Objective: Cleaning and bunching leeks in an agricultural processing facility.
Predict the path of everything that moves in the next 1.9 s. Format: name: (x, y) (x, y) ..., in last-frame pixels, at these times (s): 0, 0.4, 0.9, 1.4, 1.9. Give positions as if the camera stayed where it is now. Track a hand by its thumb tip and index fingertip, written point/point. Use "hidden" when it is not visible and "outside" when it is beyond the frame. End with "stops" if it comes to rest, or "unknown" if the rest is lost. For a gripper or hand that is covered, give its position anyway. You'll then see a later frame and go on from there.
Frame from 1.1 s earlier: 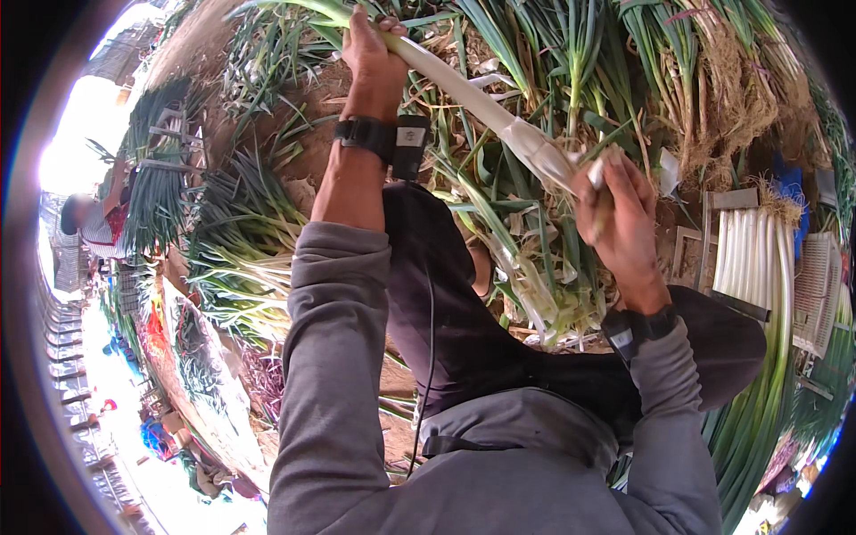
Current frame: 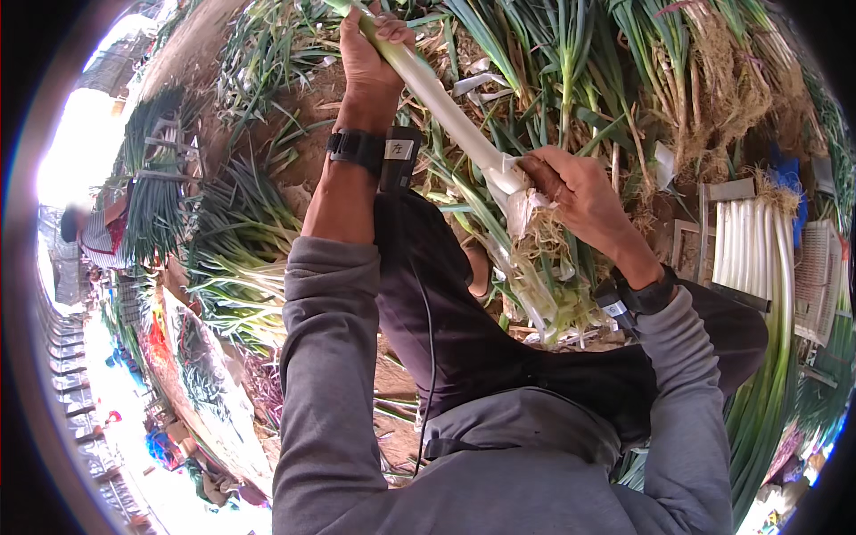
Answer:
long white leek with roots: (435, 96) (410, 105) (417, 97) (432, 100) (427, 100)
left hand: (352, 7)/(379, 3) (310, 7)/outside (302, 17)/outside (325, 9)/outside (385, 21)/(396, 28)
right hand: (526, 173)/(523, 168) (547, 222)/(549, 231) (532, 153)/(518, 139) (534, 177)/(504, 188) (523, 172)/(494, 193)

